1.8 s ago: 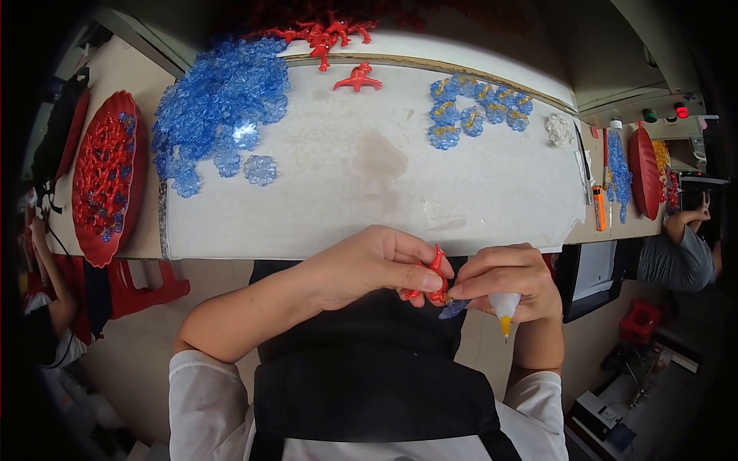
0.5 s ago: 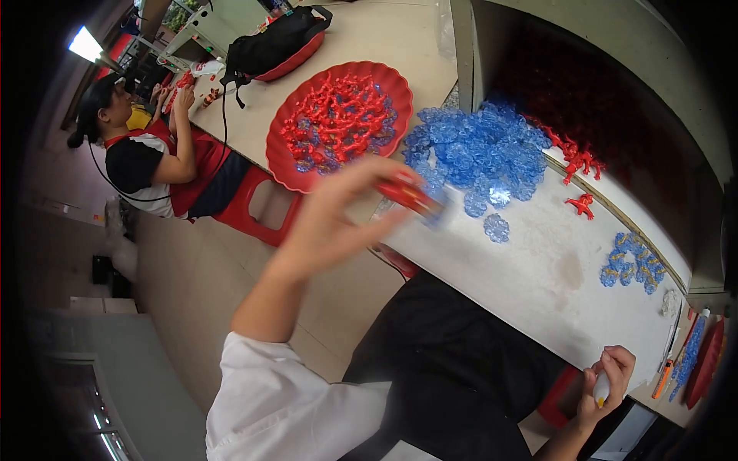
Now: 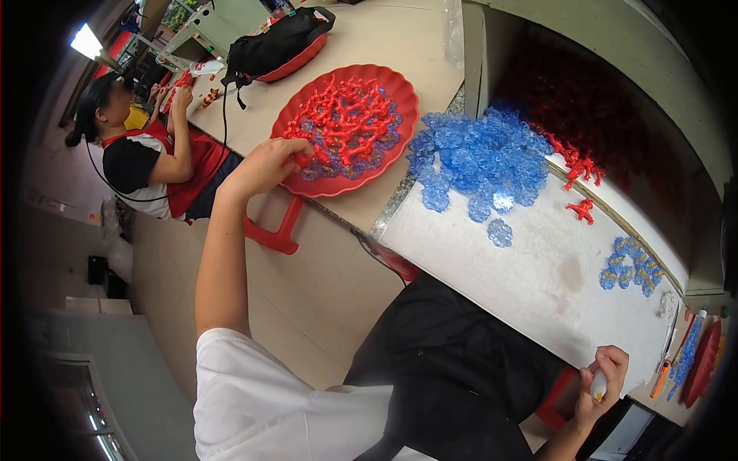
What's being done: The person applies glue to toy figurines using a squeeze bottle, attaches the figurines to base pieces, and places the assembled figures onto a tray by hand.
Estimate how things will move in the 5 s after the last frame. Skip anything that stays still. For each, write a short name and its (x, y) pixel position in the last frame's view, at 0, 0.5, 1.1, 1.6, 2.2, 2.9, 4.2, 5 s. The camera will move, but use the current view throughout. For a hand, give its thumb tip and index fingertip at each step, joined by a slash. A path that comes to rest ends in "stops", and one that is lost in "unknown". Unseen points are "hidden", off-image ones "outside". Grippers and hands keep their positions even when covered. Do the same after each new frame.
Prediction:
white glue squeeze bottle with yellow nozzle: (598, 384) (593, 380) (598, 386) (604, 385) (613, 389) (587, 406) (592, 410) (615, 385)
red toy figurine: (582, 211) (582, 211) (589, 235) (593, 255) (570, 316) (568, 336) (567, 336) (560, 301)
left hand: (292, 165)/(304, 155) (338, 158)/(353, 134) (582, 232)/(587, 225) (585, 265)/(588, 247) (566, 327)/(578, 306) (561, 347)/(571, 327) (561, 347)/(570, 326) (557, 308)/(564, 292)
right hand: (581, 368)/(596, 355) (572, 363)/(587, 350) (582, 372)/(598, 360) (587, 377)/(613, 358) (598, 393)/(621, 386) (556, 412)/(596, 404) (560, 415)/(601, 407) (599, 381)/(626, 385)

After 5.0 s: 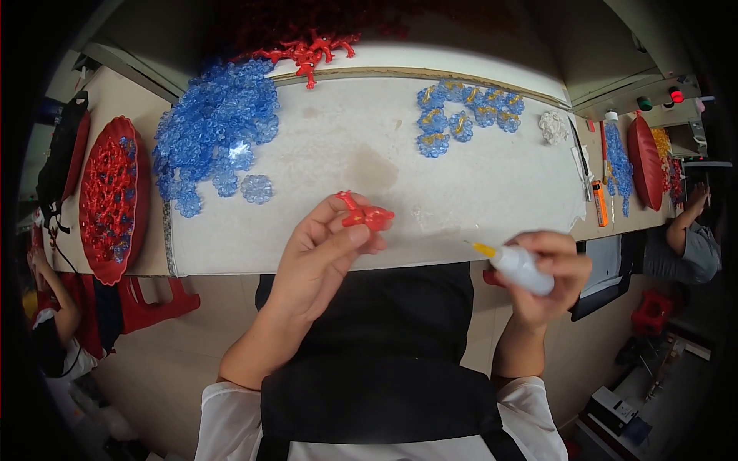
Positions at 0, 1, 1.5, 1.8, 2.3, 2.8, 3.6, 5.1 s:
white glue squeeze bottle with yellow nozzle: (521, 269) (459, 270) (478, 289) (524, 295) (511, 293) (503, 306) (500, 309) (496, 269)
red toy figurine: (366, 217) (326, 211) (402, 235) (417, 258) (425, 270) (428, 269) (436, 266) (115, 258)
blue translucent base with gold piece: (432, 144) (462, 231) (464, 256) (477, 288) (457, 294) (451, 298) (450, 297) hidden
left hand: (361, 229)/(367, 203) (318, 220)/(321, 194) (394, 244)/(399, 220) (414, 268)/(423, 246) (424, 283)/(435, 262) (427, 282)/(438, 264) (436, 281)/(445, 264) (118, 272)/(113, 252)
right hand: (492, 275)/(538, 261) (456, 267)/(450, 240) (471, 265)/(467, 250) (477, 282)/(483, 270) (461, 292)/(468, 279) (462, 295)/(459, 282) (464, 299)/(457, 284) (469, 249)/(463, 236)

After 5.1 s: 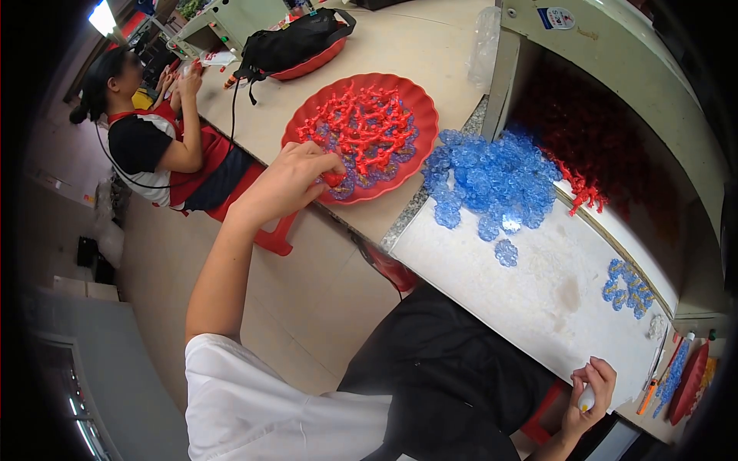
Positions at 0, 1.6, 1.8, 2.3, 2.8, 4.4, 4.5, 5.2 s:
white glue squeeze bottle with yellow nozzle: (587, 398) (597, 390) (606, 419) (580, 422) (583, 425) (598, 383) (594, 387) (586, 421)
red toy figurine: hidden (576, 313) (567, 347) (564, 352) (565, 353) (561, 329) (562, 329) (564, 367)
blue translucent base with gold piece: (641, 312) (641, 312) (641, 312) (641, 312) (641, 312) (604, 359) (600, 363) (583, 399)
left hand: (321, 188)/(336, 171) (569, 326)/(579, 308) (559, 356)/(573, 338) (558, 362)/(569, 343) (562, 361)/(570, 343) (555, 329)/(564, 318) (557, 331)/(566, 320) (562, 369)/(570, 360)
right hand: (579, 378)/(586, 367) (584, 393)/(605, 379) (588, 422)/(612, 416) (552, 422)/(591, 417) (554, 428)/(592, 420) (595, 373)/(609, 360) (590, 378)/(605, 366) (573, 403)/(583, 392)

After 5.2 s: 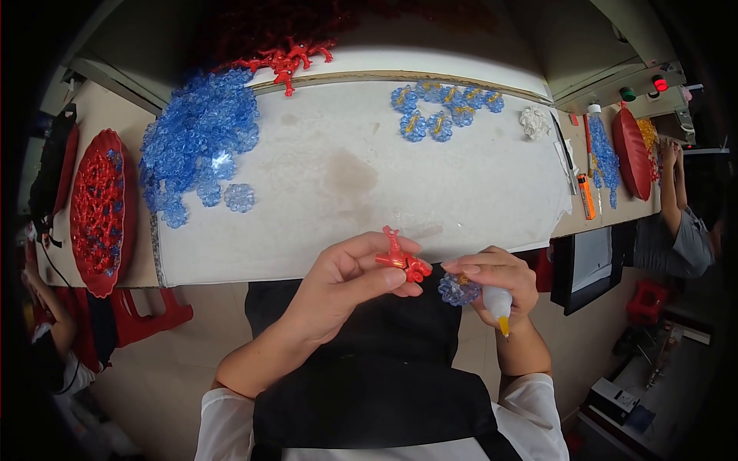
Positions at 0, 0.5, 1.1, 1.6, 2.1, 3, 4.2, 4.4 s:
white glue squeeze bottle with yellow nozzle: (497, 301) (487, 305) (491, 311) (483, 312) (477, 309) (478, 306) (481, 300) (482, 297)
red toy figurine: (404, 262) (408, 268) (411, 268) (410, 266) (413, 263) (417, 260) (421, 257) (421, 255)
blue translucent base with gold piece: (459, 288) (435, 289) (433, 296) (425, 301) (423, 296) (428, 290) stops
left hand: (398, 269)/(410, 244) (406, 281)/(422, 256) (410, 281)/(426, 259) (412, 283)/(427, 260) (412, 277)/(426, 257) (421, 281)/(432, 255) (422, 279)/(436, 256) unknown
right hand: (461, 289)/(461, 271) (447, 287)/(445, 272) (445, 294)/(442, 279) (446, 299)/(438, 284) (448, 296)/(435, 281) (453, 291)/(442, 278) (449, 287)/(442, 273) unknown

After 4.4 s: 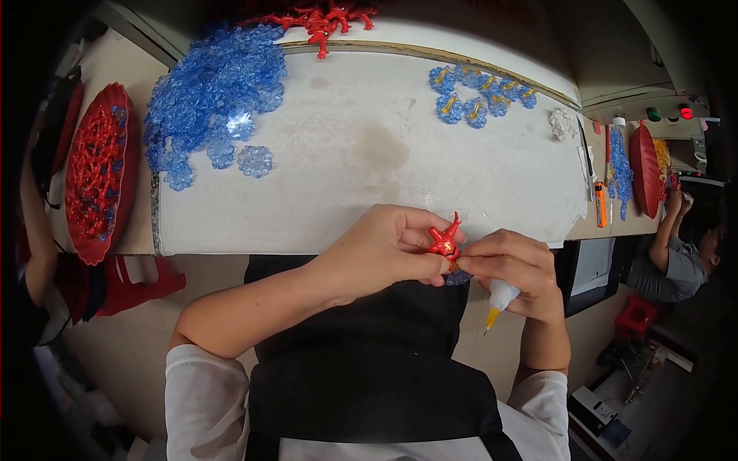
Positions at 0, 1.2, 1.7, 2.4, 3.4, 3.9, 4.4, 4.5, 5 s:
white glue squeeze bottle with yellow nozzle: (503, 291) (510, 279) (503, 278) (492, 292) (527, 263) (507, 266) (492, 275) (492, 272) (511, 280)
red toy figurine: (445, 241) (445, 231) (443, 233) (442, 237) (96, 211) (106, 199) hidden hidden hidden
blue translucent base with gold piece: (457, 275) (463, 262) (461, 260) (455, 264) (111, 188) hidden hidden hidden hidden

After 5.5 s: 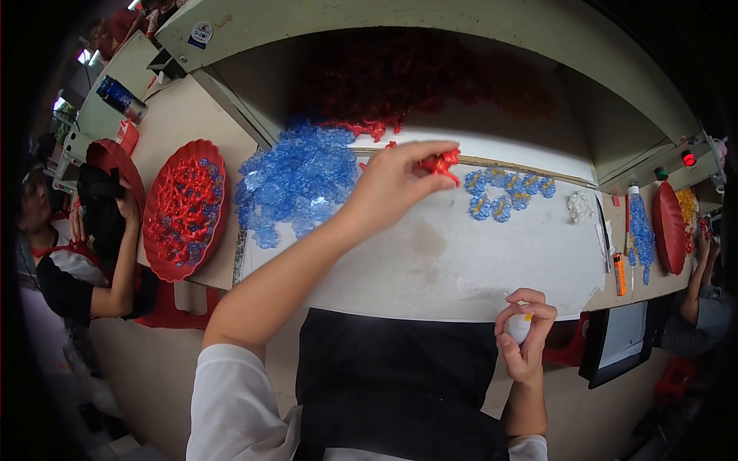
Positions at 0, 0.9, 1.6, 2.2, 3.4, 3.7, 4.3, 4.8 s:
white glue squeeze bottle with yellow nozzle: (519, 326) (513, 361) (493, 364) (498, 358) (575, 267) (520, 325) (503, 332) (495, 340)
red toy figurine: (439, 164) (427, 304) (428, 305) (434, 305) (420, 277) (425, 301) (434, 314) (434, 312)
blue translucent base with gold piece: (547, 187) (547, 187) (547, 187) (547, 187) (541, 257) (476, 324) (459, 329) (452, 333)
left hand: (443, 180)/(450, 147) (427, 318)/(436, 295) (429, 319)/(435, 296) (431, 314)/(443, 296) (419, 283)/(433, 270) (422, 311)/(436, 293) (433, 323)/(447, 307) (434, 318)/(449, 308)
right hand: (505, 331)/(524, 305) (481, 382)/(523, 350) (461, 377)/(501, 355) (465, 371)/(507, 350) (544, 261)/(553, 251) (478, 329)/(483, 310) (463, 335)/(464, 315) (465, 337)/(456, 321)

